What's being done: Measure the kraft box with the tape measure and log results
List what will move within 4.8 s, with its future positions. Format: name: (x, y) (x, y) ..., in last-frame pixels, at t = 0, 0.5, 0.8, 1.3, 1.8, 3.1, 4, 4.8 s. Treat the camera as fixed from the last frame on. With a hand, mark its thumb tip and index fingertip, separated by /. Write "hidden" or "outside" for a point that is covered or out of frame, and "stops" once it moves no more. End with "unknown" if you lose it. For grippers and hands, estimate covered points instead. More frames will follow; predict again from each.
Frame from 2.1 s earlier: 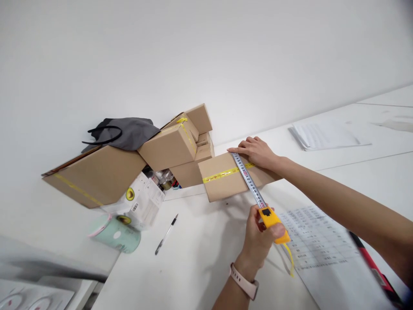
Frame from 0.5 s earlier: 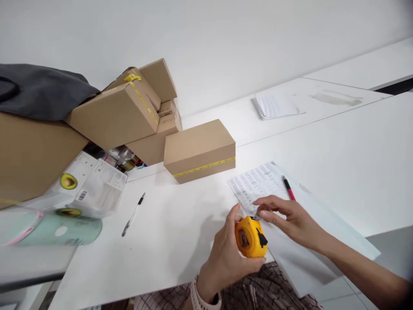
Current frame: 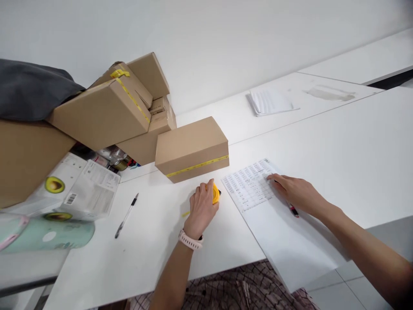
red and black pen: (290, 206) (277, 162) (263, 170) (264, 173) (262, 174) (263, 173) (263, 172) (274, 186)
left hand: (213, 200)/(212, 180) (275, 219)/(261, 194) (270, 219)/(256, 194) (272, 218)/(257, 194) (271, 218)/(255, 194) (270, 217)/(255, 193) (271, 217)/(254, 193) (227, 200)/(223, 185)
right hand: (272, 182)/(268, 182) (259, 169)/(264, 178) (247, 173)/(249, 175) (246, 177)/(255, 184) (246, 178)/(255, 185) (248, 178)/(256, 184) (249, 177)/(257, 183) (282, 177)/(265, 172)

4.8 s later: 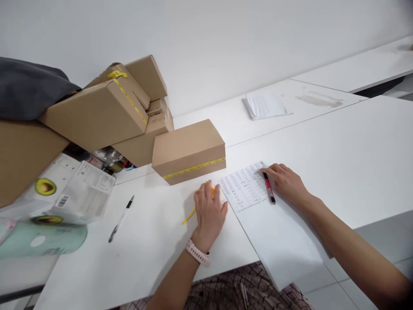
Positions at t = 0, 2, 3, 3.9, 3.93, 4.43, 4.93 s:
yellow tape measure: (212, 192) (146, 165) (198, 179) (213, 180) (211, 180) (162, 212) (153, 194)
kraft box with yellow tape: (189, 152) (189, 152) (189, 152) (189, 152) (189, 152) (192, 163) (170, 168)
red and black pen: (268, 187) (254, 216) stops
left hand: (223, 201)/(220, 187) (129, 159)/(140, 159) (194, 174)/(202, 172) (208, 171)/(213, 169) (206, 172)/(212, 170) (162, 215)/(155, 202) (152, 197)/(143, 180)
right hand: (276, 178)/(261, 173) (210, 130)/(214, 134) (178, 130)/(183, 134) (178, 135)/(186, 137) (177, 135)/(186, 137) (221, 132)/(219, 132) (199, 149)/(201, 151)

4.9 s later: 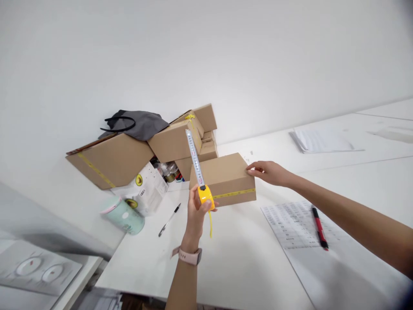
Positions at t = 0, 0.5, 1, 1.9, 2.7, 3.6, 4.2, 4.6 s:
yellow tape measure: (206, 198) (193, 204) (202, 188) (262, 255) (269, 280) (248, 241) (238, 233) (238, 233)
kraft box with yellow tape: (224, 180) (223, 180) (242, 177) (239, 180) (224, 185) stops
red and black pen: (319, 227) (319, 227) (319, 227) (319, 227) (319, 227) (318, 223) (352, 195) (325, 194)
left hand: (211, 197)/(202, 185) (195, 203)/(190, 195) (209, 191)/(200, 178) (271, 271)/(253, 229) outside/(262, 251) (256, 251)/(241, 223) (333, 270)/(321, 243) (349, 273)/(319, 232)
right hand: (248, 170)/(249, 172) (251, 171)/(249, 163) (257, 152)/(257, 157) (252, 158)/(238, 156) (257, 182)/(248, 182) (310, 212)/(315, 209) (329, 198)/(336, 203) (303, 204)/(314, 214)

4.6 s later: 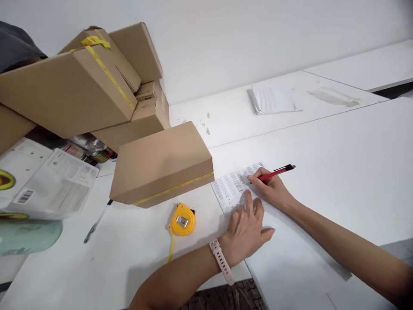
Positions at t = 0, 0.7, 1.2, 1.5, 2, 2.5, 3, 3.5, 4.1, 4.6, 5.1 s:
red and black pen: (272, 174) (272, 180) (272, 181) (272, 180) (273, 180) (272, 179) (272, 179) (274, 178) (258, 189) (254, 197) (254, 197)
left hand: (273, 230)/(257, 199) (272, 226)/(257, 199) (272, 226)/(257, 199) (273, 226)/(257, 199) (273, 227)/(257, 200) (273, 227)/(257, 199) (274, 227)/(258, 200) (273, 228)/(257, 199) (255, 198)/(254, 195) (214, 196)/(215, 200) (206, 214)/(205, 221)
right hand: (248, 177)/(256, 184) (249, 181)/(259, 187) (248, 181)/(259, 188) (248, 180)/(259, 187) (249, 180)/(260, 187) (249, 181)/(260, 187) (250, 181)/(261, 187) (251, 181)/(261, 186) (267, 176)/(254, 172) outside/(192, 309) outside

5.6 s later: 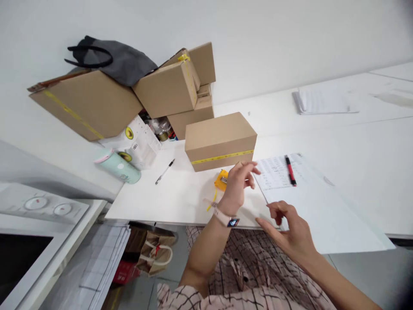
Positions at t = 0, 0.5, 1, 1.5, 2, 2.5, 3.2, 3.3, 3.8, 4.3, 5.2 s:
yellow tape measure: (222, 180) (240, 188) (215, 166) (163, 138) (173, 137) (174, 133) (215, 186) (226, 177) (228, 161) (188, 172) (221, 175)
left hand: (253, 165)/(255, 166) (251, 194)/(244, 171) (217, 169)/(220, 144) (158, 129)/(163, 129) (168, 128)/(173, 129) (170, 123)/(174, 125) (211, 182)/(221, 166) (221, 170)/(227, 163) (223, 150)/(231, 154) (193, 174)/(186, 160) (225, 176)/(220, 161)
right hand: (260, 215)/(267, 207) (274, 194)/(269, 191) (255, 144)/(253, 151) (245, 115)/(249, 117) (238, 119)/(243, 126) (240, 119)/(244, 126) (219, 105)/(221, 112) (213, 111)/(217, 116) (211, 117)/(217, 120) (250, 102)/(245, 111) (232, 100)/(232, 109)

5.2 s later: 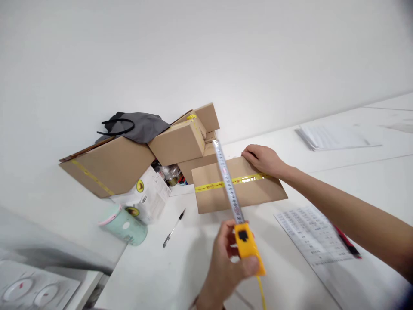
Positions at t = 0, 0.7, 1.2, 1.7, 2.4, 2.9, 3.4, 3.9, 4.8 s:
yellow tape measure: (249, 248) (266, 256) (270, 258) outside outside (284, 265) (277, 262) stops
kraft box with yellow tape: (237, 183) (236, 179) (236, 180) (235, 204) (242, 205) stops
red and black pen: (347, 242) (347, 242) (347, 242) (347, 242) (347, 242) (350, 222) (374, 213) (373, 212) (370, 215)
left hand: (258, 260)/(243, 225) (275, 264)/(261, 234) (280, 275)/(265, 238) outside/(284, 284) outside/(299, 265) (282, 268)/(280, 240) (404, 289)/(360, 241) (399, 278)/(355, 238) (397, 278)/(354, 238)
right hand: (244, 152)/(244, 159) (243, 153)/(229, 151) (242, 153)/(231, 155) (265, 207)/(260, 203) (351, 254)/(337, 243) (345, 212)/(329, 212) (349, 199)/(336, 206) (333, 209)/(353, 218) (335, 214)/(353, 222)

